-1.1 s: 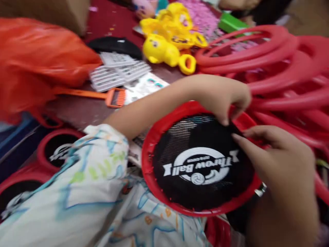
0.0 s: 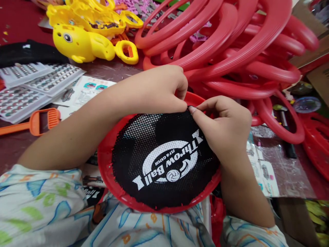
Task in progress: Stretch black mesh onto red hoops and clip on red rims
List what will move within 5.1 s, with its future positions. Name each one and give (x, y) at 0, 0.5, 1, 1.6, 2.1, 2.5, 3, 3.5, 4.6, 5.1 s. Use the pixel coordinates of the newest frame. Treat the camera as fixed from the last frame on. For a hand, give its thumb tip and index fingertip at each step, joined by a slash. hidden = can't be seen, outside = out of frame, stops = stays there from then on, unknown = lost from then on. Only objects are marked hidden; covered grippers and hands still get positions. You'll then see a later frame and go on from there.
left hand: (179, 105)/(172, 106) (175, 106)/(172, 104) (169, 101)/(175, 100) (182, 111)/(183, 109) (178, 113)/(177, 111) (183, 112)/(184, 111) (186, 109)/(183, 107) (183, 110)/(181, 109) (170, 110)/(174, 104) (184, 108)/(179, 108)
right hand: (193, 107)/(195, 111) (198, 111)/(199, 111) (188, 118)/(192, 112) (195, 113)/(191, 116) (187, 124)/(190, 126) (194, 123)/(195, 112) (197, 112)/(201, 101) (195, 113)/(196, 103) (187, 120)/(190, 120) (196, 112)/(194, 118)

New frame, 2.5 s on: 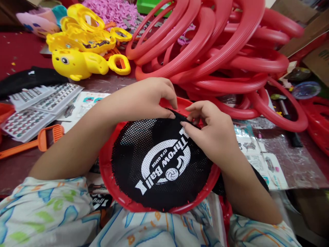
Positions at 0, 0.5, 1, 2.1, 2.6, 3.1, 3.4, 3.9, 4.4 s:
left hand: (173, 113)/(175, 112) (176, 109)/(174, 108) (174, 111)/(173, 111) (162, 113)/(166, 106) (174, 109)/(171, 110) (173, 107)/(170, 110) (175, 109)/(172, 110) (171, 104)/(167, 103) (181, 109)/(178, 109)
right hand: (186, 122)/(185, 112) (188, 111)/(189, 100) (186, 113)/(186, 103) (180, 120)/(183, 119) (187, 112)/(185, 118) (188, 110)/(187, 116) (189, 112)/(188, 116) (188, 118)/(190, 121) (195, 113)/(197, 119)

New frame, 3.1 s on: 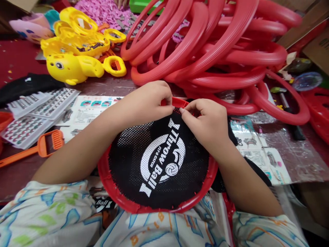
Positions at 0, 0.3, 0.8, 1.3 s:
left hand: (169, 106)/(167, 109) (171, 108)/(169, 109) (167, 103)/(162, 102) (177, 108)/(175, 108)
right hand: (184, 108)/(184, 114) (186, 111)/(185, 115) (185, 116)/(187, 119) (192, 111)/(194, 116)

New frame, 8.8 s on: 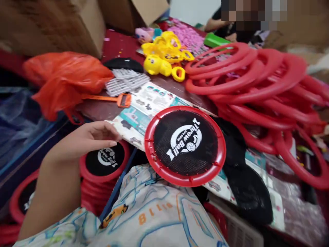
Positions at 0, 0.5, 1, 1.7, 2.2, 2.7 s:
red hoop with black Throw Ball mesh: (185, 145) (185, 145) (184, 141) (182, 132) (186, 138) (189, 139)

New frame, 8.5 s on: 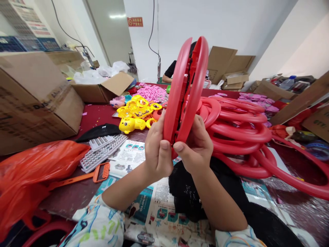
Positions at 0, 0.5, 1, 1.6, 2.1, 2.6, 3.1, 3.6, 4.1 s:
red hoop with black Throw Ball mesh: (176, 96) (177, 95) (177, 95) (181, 99) (142, 170) (129, 163) (124, 168) (125, 167) (120, 166)
red plastic rim: (194, 93) (190, 91) (188, 92) (187, 101) (141, 161) (129, 157) (123, 162) (126, 161) (120, 161)
right hand: (170, 146)/(183, 110) (172, 144)/(177, 108) (177, 138)/(173, 110) (190, 128)/(165, 112) (182, 148)/(179, 129) (152, 156)/(150, 153) (144, 177)/(140, 155) (146, 178)/(139, 155) (142, 173)/(135, 158)

